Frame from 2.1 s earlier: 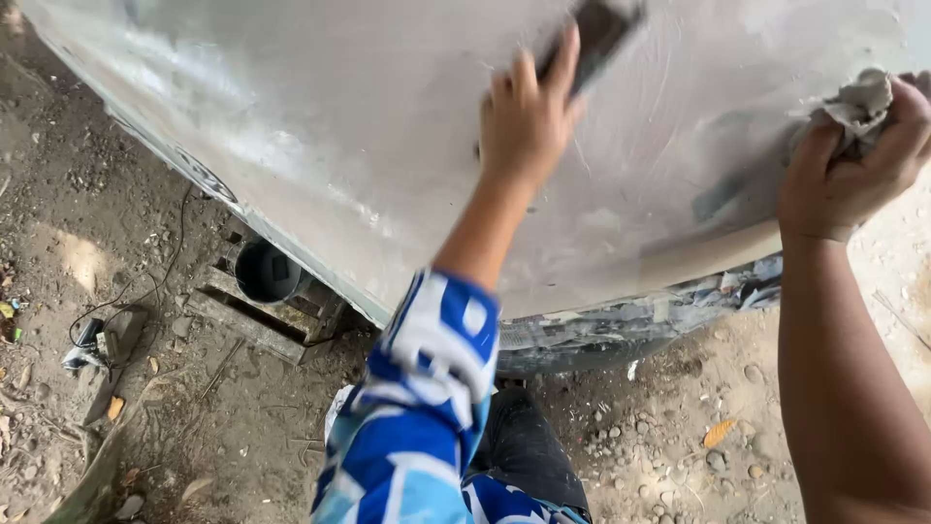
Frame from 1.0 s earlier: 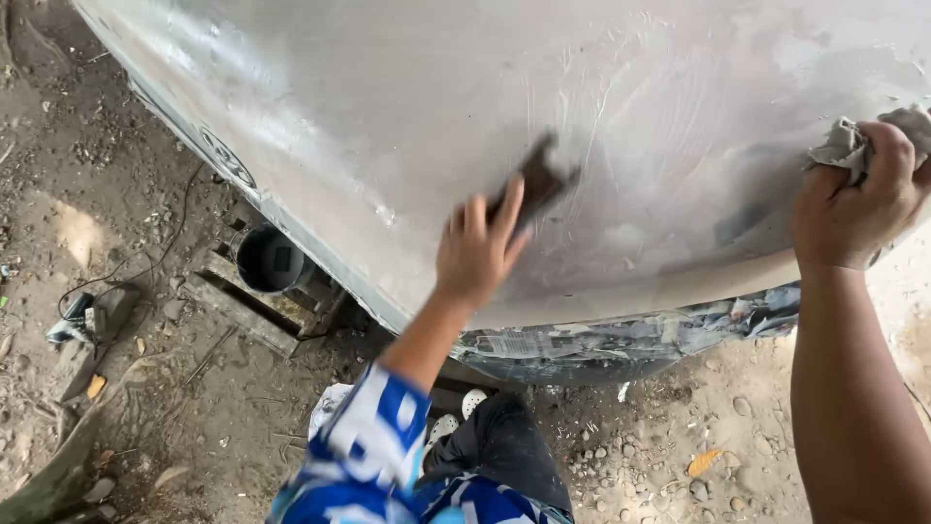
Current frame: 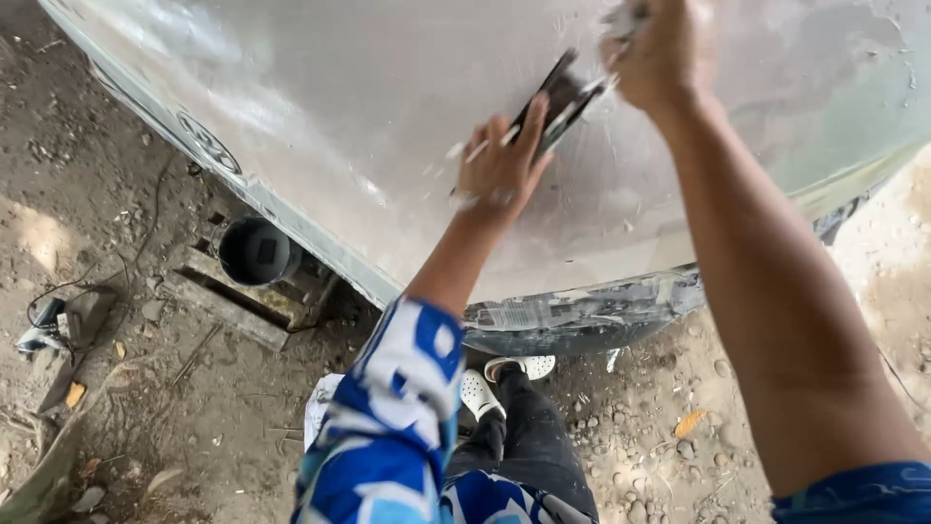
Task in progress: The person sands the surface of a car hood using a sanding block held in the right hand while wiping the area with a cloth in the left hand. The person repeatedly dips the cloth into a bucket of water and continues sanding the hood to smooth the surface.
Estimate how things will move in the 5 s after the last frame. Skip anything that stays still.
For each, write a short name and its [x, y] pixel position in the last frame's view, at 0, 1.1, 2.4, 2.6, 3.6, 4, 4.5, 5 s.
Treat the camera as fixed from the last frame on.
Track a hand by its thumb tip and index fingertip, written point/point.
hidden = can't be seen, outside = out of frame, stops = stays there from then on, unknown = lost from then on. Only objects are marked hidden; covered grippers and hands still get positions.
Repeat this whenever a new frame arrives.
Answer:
dark sanding block: [535, 127] [523, 190] [490, 59] [520, 214] [541, 187] [551, 191] [579, 183] [605, 176]
crumpled grey cloth: [628, 26] [840, 72] [841, 74] [838, 73] [833, 76] [841, 69] stops
left hand: [548, 158]/[540, 98] [525, 223]/[524, 175] [514, 90]/[495, 30] [521, 221]/[518, 174] [549, 207]/[551, 157] [556, 221]/[566, 173] [583, 191]/[596, 157] [603, 208]/[629, 160]
right hand: [627, 42]/[640, 17] [825, 88]/[836, 72] [824, 85]/[834, 72] [824, 93]/[830, 76] [822, 86]/[830, 68] [823, 82]/[837, 64] [806, 91]/[800, 88] [823, 84]/[842, 56]

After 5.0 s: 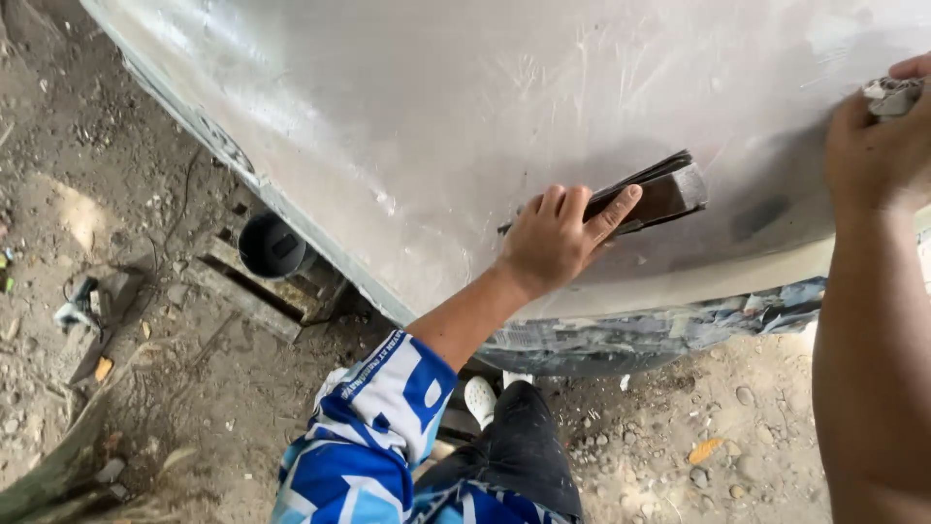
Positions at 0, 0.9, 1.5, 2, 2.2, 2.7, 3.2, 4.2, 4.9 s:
dark sanding block: [612, 208] [598, 178] [586, 233] [573, 224] [559, 197] [623, 178] [702, 73] [678, 143] [592, 131]
crumpled grey cloth: [893, 98] [872, 95] [746, 57] [637, 24] [479, 37] [469, 17] [487, 27] stops
left hand: [609, 241]/[638, 194] [595, 217]/[613, 160] [588, 266]/[590, 221] [590, 256]/[554, 202] [565, 223]/[522, 178] [530, 122]/[515, 20] [503, 72]/[513, 16] [501, 78]/[508, 13] [500, 75]/[511, 8]
right hand: [871, 113]/[896, 83] [846, 105]/[858, 87] [815, 109]/[810, 121] [657, 14]/outside [606, 142]/[621, 98] [597, 203]/[673, 158] [678, 79]/[753, 29] [655, 146]/[728, 106] [565, 143]/[626, 98]

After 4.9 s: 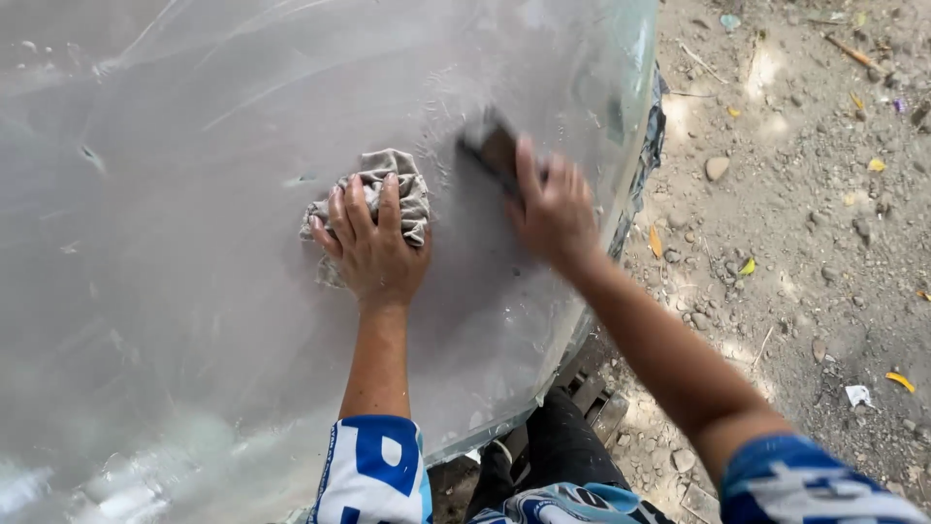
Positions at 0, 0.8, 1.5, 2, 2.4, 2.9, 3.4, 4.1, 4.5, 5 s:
dark sanding block: [524, 178] [498, 212] [520, 84] [516, 95] [515, 92] [490, 118] [500, 102] [466, 214] [464, 176] [486, 202]
crumpled grey cloth: [371, 210] [367, 209] [365, 201] [365, 207] [365, 207] [340, 215] stops
left hand: [423, 218]/[389, 177] [432, 215]/[387, 178] [418, 210]/[387, 177] [422, 215]/[383, 178] [401, 224]/[383, 180] [361, 233]/[341, 207] [359, 231]/[336, 202] stops
right hand: [509, 202]/[527, 141] [489, 243]/[510, 179] [500, 101]/[541, 45] [502, 102]/[537, 42] [503, 122]/[524, 57] [476, 133]/[496, 69] [484, 103]/[514, 45] [461, 230]/[473, 163] [461, 208]/[475, 141] [479, 228]/[495, 163]

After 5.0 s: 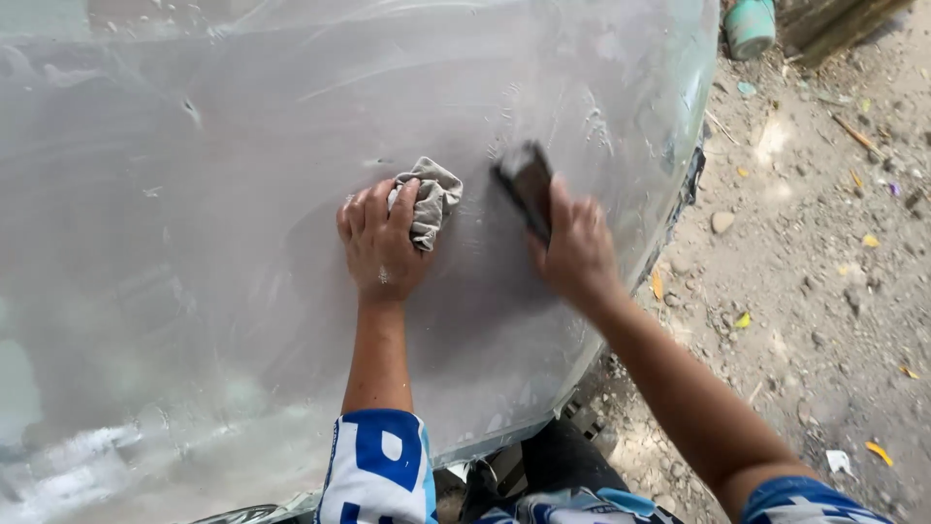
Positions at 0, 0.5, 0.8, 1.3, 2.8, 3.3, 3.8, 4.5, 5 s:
dark sanding block: [547, 213] [554, 224] [626, 84] [645, 95] [627, 121] [624, 112] [609, 107] [609, 132] [615, 155]
right hand: [535, 237]/[565, 176] [551, 243]/[573, 190] [608, 103]/[647, 50] [625, 103]/[674, 56] [613, 138]/[650, 84] [607, 124]/[642, 73] [592, 126]/[623, 71] [593, 154]/[619, 101] [598, 176]/[623, 133]

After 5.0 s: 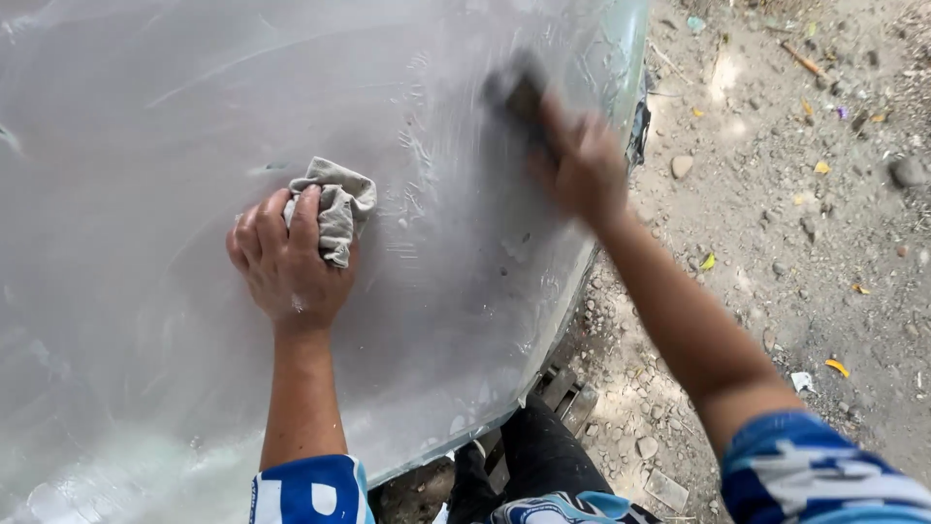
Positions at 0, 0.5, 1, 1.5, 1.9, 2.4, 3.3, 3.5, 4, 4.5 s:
dark sanding block: [547, 122] [574, 105] [597, 96] [609, 82] [579, 157] [604, 137] [554, 236] [603, 60] [597, 35] [566, 25]
crumpled grey cloth: [326, 210] [327, 210] [328, 209] [333, 214] [329, 211] [333, 208] [335, 210] [336, 207] [371, 184] [600, 28]
left hand: [344, 220]/[313, 192] [348, 216]/[312, 189] [352, 213]/[315, 192] [355, 219]/[321, 190] [354, 218]/[319, 190] [364, 216]/[320, 188] [391, 239]/[322, 171] [392, 245]/[333, 177] [378, 177]/[378, 168] [596, 17]/[589, 4]
right hand: [533, 148]/[551, 97] [560, 123]/[583, 71] [581, 116]/[613, 63] [592, 101]/[626, 50] [567, 181]/[598, 127] [583, 159]/[617, 107] [557, 218]/[566, 183] [583, 77]/[612, 19] [584, 59]/[620, 43] [552, 76]/[571, 50]

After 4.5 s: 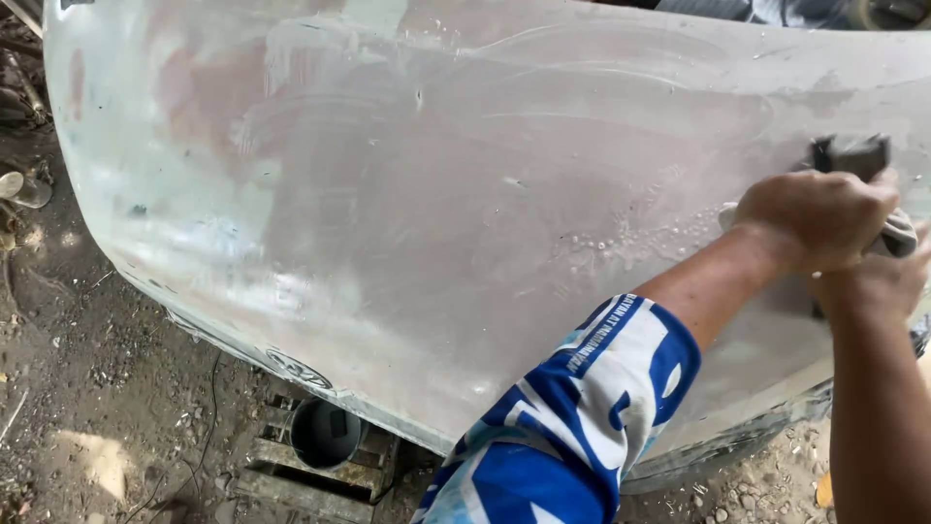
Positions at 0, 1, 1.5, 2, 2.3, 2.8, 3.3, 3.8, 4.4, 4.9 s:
dark sanding block: [852, 211] [816, 201] [829, 194] [861, 197] [866, 225] [907, 210] outside [846, 224] [771, 191] [718, 213]
crumpled grey cloth: [873, 227] [519, 218] [520, 215] [525, 211] [527, 218] [531, 222] [531, 215] stops
left hand: [873, 216]/[873, 202] [542, 223]/[534, 209] [543, 223]/[535, 207] [547, 222]/[538, 202] [548, 227]/[541, 204] [553, 224]/[544, 202] [553, 221]/[546, 198] [552, 224]/[544, 200] [538, 217]/[538, 200] [538, 220]/[538, 204]
right hand: [805, 245]/[844, 234] [783, 202]/[865, 165] [793, 206]/[874, 160] [828, 202]/[914, 154] [826, 235]/[900, 183] [879, 213]/outside [911, 210]/outside [818, 231]/[890, 184] [728, 206]/[782, 155] [698, 227]/[735, 178]

